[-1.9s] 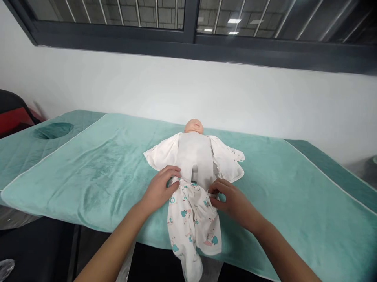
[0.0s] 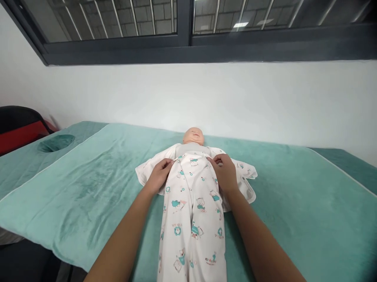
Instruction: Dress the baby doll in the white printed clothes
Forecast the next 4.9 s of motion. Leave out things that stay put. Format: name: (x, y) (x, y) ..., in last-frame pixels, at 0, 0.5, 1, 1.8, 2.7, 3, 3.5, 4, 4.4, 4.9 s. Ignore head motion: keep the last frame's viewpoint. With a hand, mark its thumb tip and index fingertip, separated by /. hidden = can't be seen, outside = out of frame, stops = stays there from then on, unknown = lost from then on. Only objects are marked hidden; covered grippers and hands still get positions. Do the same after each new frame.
left hand: (176, 161)/(175, 167) (176, 175)/(174, 173) (176, 174)/(172, 169) (181, 173)/(184, 167) (180, 172)/(180, 165) (171, 164)/(172, 167) (177, 165)/(179, 159) (177, 154)/(178, 159) (176, 154)/(176, 157) (175, 155)/(169, 156)
right hand: (209, 158)/(214, 165) (213, 174)/(214, 175) (213, 174)/(214, 167) unknown

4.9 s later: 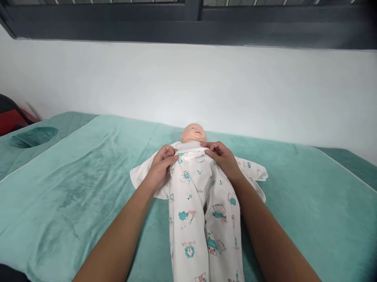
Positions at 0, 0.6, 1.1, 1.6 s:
left hand: (180, 157)/(172, 157) (183, 163)/(176, 166) (179, 148)/(177, 152) (183, 175)/(184, 177)
right hand: (206, 151)/(210, 153) (208, 151)/(212, 153) (210, 148)/(213, 151) (218, 160)/(224, 172)

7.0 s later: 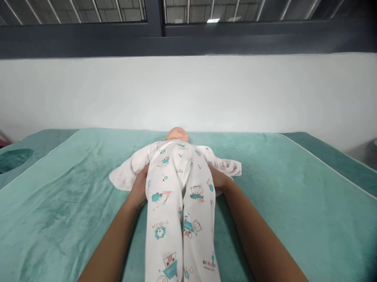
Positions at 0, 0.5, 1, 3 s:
white printed baby pants: (180, 201) (179, 202) (182, 202) (173, 215)
left hand: (165, 173)/(163, 169) (161, 168)/(160, 166) (162, 167)/(160, 163) (158, 222)/(161, 218)
right hand: (194, 181)/(191, 175) (191, 175)/(187, 170) (190, 164)/(189, 168) (207, 211)/(201, 214)

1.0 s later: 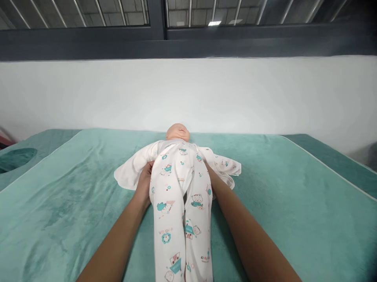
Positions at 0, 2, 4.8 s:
white printed baby pants: (181, 203) (173, 216) (179, 226)
white printed baby shirt: (210, 157) (210, 157) (185, 177)
left hand: (163, 168)/(161, 164) (157, 222)/(161, 218) (125, 188)/(126, 186)
right hand: (190, 166)/(189, 169) (206, 212)/(200, 215) outside

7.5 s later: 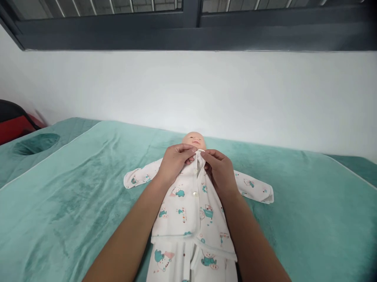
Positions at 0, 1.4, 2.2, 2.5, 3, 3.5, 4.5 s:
left hand: (199, 149)/(200, 151) (197, 151)/(197, 153) (201, 153)/(198, 155) (195, 156)/(197, 150) (196, 154)/(197, 145) (192, 158)/(193, 155) (196, 157)/(198, 154)
right hand: (202, 153)/(203, 156) (200, 155)/(198, 155) (198, 157)/(198, 154) stops

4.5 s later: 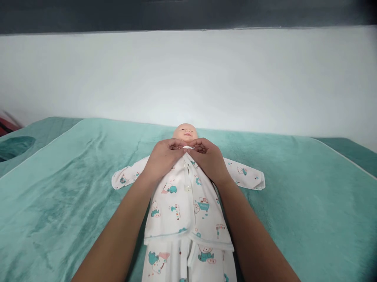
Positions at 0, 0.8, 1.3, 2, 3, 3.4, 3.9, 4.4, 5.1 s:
left hand: (188, 149)/(190, 146) (189, 146)/(189, 146) (191, 147)/(193, 145) (186, 145)/(189, 148) (187, 146)/(190, 144) (185, 146)/(188, 144) (180, 148)/(188, 149) (183, 167)/(182, 169) (181, 164)/(179, 166)
right hand: (189, 150)/(190, 147) (190, 150)/(191, 146) (189, 149)/(191, 147) (192, 150)/(191, 145) (192, 149)/(194, 144) (194, 145)/(196, 146) (193, 171)/(201, 176) (186, 163)/(190, 171) (185, 159)/(188, 165)

